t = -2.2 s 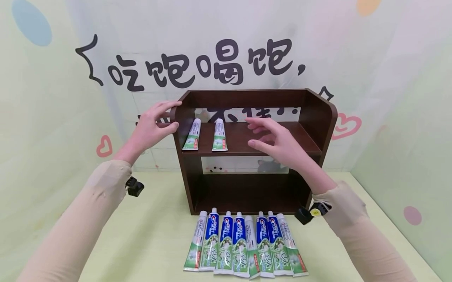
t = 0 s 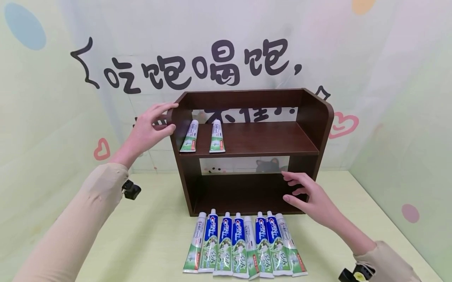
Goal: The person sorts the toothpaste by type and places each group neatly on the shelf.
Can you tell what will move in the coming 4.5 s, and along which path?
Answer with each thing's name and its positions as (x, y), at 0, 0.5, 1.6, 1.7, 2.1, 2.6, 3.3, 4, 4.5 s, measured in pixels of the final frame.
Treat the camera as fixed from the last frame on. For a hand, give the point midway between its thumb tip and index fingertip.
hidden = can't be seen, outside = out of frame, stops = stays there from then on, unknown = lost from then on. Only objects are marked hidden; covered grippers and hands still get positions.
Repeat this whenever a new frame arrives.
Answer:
right hand: (275, 185) (278, 192) (279, 212) (279, 213) (279, 218) (279, 222) (276, 224) (275, 227) (276, 232)

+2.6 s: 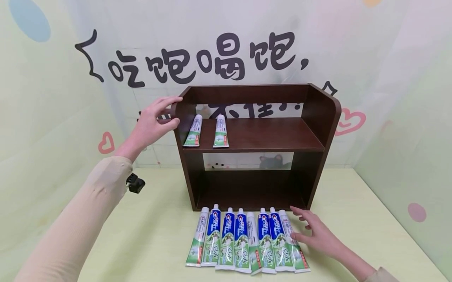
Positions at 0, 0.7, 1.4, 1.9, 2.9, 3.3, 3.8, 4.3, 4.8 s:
right hand: (282, 219) (279, 221) (278, 224) (279, 229) (278, 230) (280, 230) (281, 232) (283, 232) (281, 223)

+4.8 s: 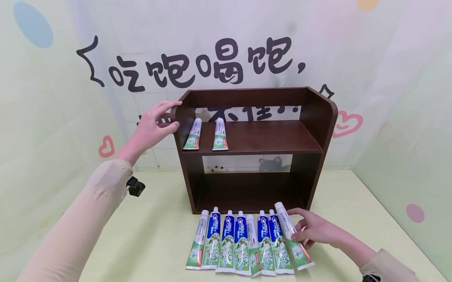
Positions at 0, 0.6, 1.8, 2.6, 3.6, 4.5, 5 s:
white and green toothpaste tube: (293, 237) (288, 219) (268, 149) (252, 122) (248, 124) (248, 129) (248, 132)
right hand: (280, 224) (275, 206) (261, 140) (246, 115) (243, 118) (240, 126) (240, 130)

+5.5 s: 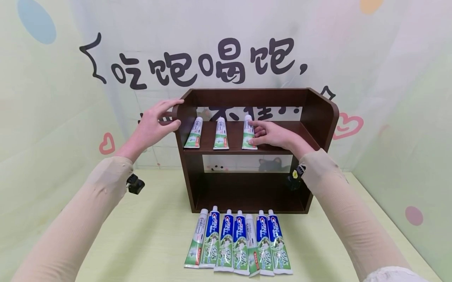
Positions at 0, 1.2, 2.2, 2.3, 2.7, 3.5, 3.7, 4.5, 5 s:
right hand: (241, 132) (240, 133) (240, 133) (240, 133) (240, 133) (246, 128) (248, 133) (244, 175) (242, 193)

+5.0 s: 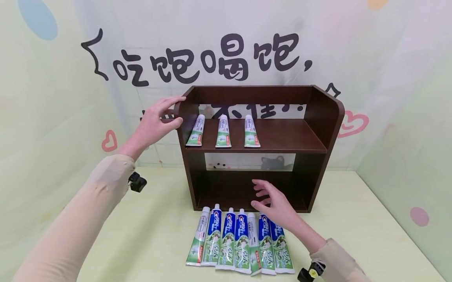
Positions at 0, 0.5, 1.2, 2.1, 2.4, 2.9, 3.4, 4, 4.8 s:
white and green toothpaste tube: (254, 244) (254, 244) (254, 244) (254, 242) (254, 243) (253, 242) (252, 242) (252, 236) (268, 196)
right hand: (244, 191) (243, 207) (244, 221) (242, 230) (241, 231) (239, 230) (239, 228) (240, 222) (257, 181)

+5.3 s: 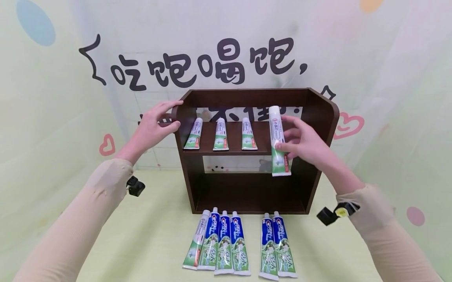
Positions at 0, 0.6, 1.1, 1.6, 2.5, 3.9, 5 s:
white and green toothpaste tube: (278, 142) (278, 116) (275, 121) (275, 122) (274, 130) (273, 134) (272, 134)
right hand: (270, 131) (270, 108) (268, 112) (268, 115) (265, 126) (264, 131) (264, 132)

